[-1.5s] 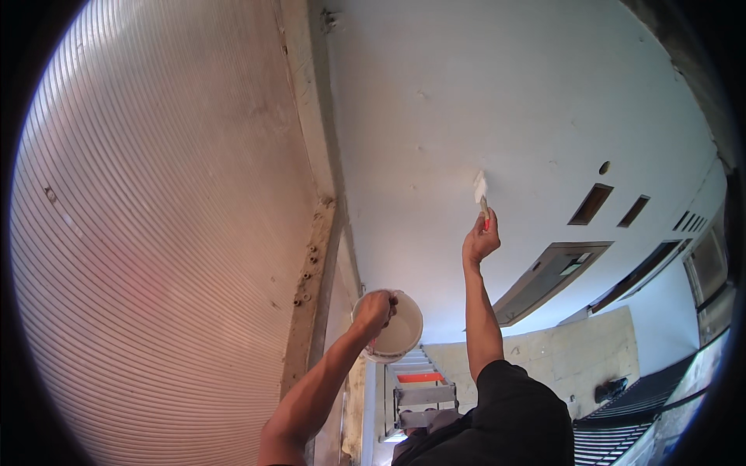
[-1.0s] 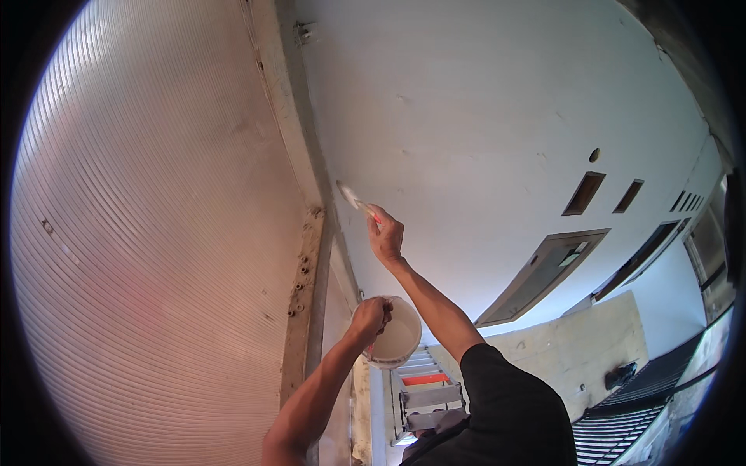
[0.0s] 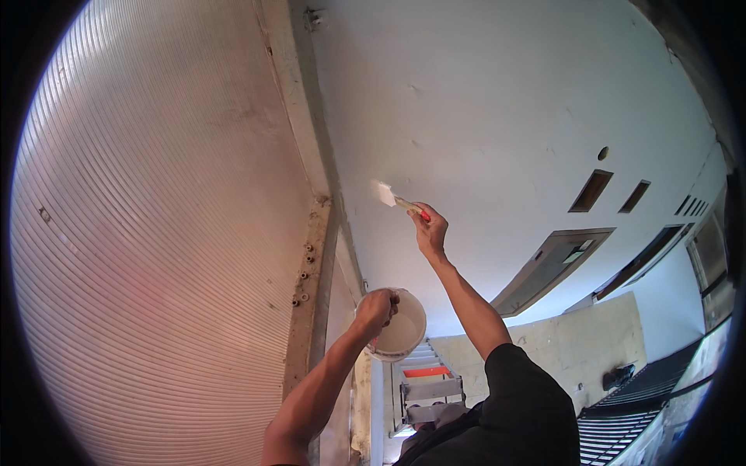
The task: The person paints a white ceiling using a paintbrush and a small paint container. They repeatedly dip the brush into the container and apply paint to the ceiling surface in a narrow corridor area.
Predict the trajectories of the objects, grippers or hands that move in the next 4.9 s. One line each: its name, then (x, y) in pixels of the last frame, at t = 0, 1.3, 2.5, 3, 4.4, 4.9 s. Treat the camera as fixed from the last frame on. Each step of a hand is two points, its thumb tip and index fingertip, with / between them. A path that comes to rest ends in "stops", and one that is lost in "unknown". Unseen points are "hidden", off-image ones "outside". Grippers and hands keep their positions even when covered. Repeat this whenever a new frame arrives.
paintbrush with red-tipped handle: (399, 200) (366, 184) (371, 185) (402, 195) (410, 170) (406, 178)
right hand: (411, 211)/(412, 205) (379, 194)/(381, 188) (384, 191)/(384, 185) (413, 204)/(415, 198) (424, 180)/(423, 176) (416, 194)/(413, 192)

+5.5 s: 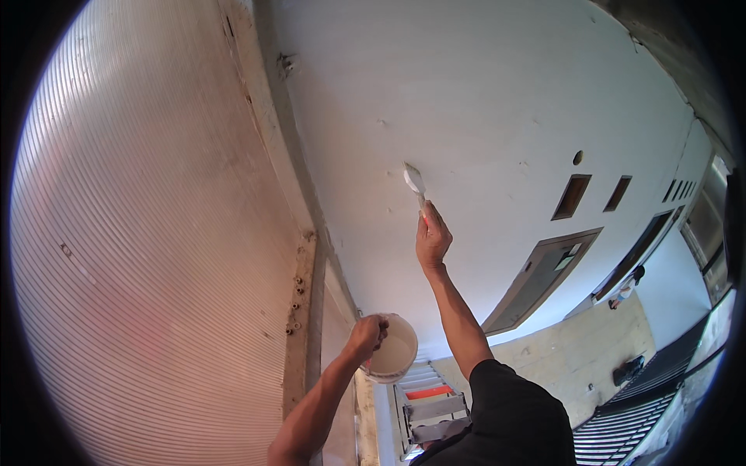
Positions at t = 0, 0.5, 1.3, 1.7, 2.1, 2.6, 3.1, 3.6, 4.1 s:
paintbrush with red-tipped handle: (420, 193) (412, 201) (406, 196) (452, 214) (414, 312) (411, 328) (393, 339) (386, 351) (392, 339)
right hand: (424, 214)/(426, 204) (414, 221)/(413, 210) (416, 207)/(417, 200) (469, 225)/(468, 220) (433, 301)/(431, 301) (424, 321)/(424, 320) (391, 343)/(390, 341) (391, 351)/(388, 345) (395, 342)/(395, 337)

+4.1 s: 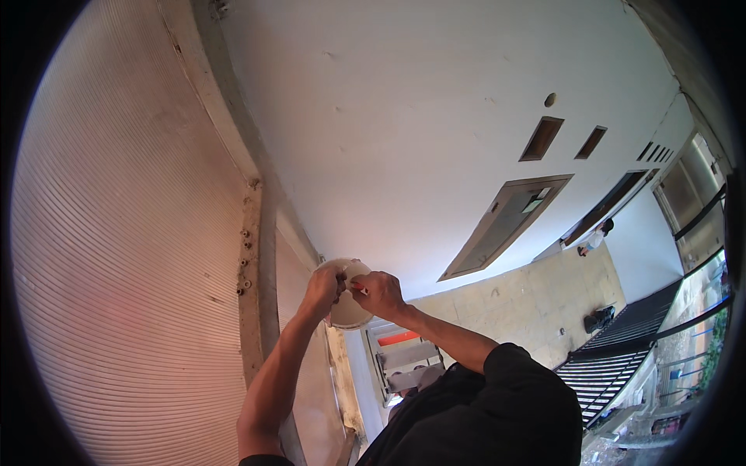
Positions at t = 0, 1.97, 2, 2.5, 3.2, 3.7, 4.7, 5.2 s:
paintbrush with red-tipped handle: (352, 288) (357, 285) (358, 284) (348, 302) (355, 292) (359, 295) (419, 225) (407, 135)
right hand: (356, 291)/(355, 285) (361, 288)/(360, 281) (362, 288)/(360, 281) (351, 302)/(351, 296) (361, 294)/(362, 288) (364, 294)/(365, 289) (442, 230)/(439, 226) (428, 144)/(428, 139)

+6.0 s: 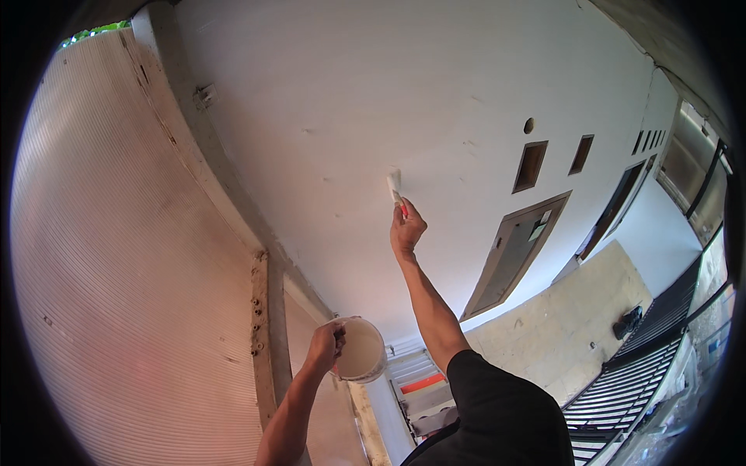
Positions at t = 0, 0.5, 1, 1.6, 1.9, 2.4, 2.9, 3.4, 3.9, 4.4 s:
paintbrush with red-tipped handle: (396, 195) (429, 182) (382, 211) (464, 190) (385, 210) (381, 276) (373, 334) (362, 336) (361, 353) (364, 339)
right hand: (400, 205)/(404, 197) (440, 191)/(442, 186) (389, 222)/(392, 215) (466, 198)/(470, 193) (387, 221)/(390, 214) (400, 269)/(398, 266) (378, 331)/(380, 327) (363, 344)/(359, 343) (366, 350)/(362, 346) (369, 340)/(366, 335)

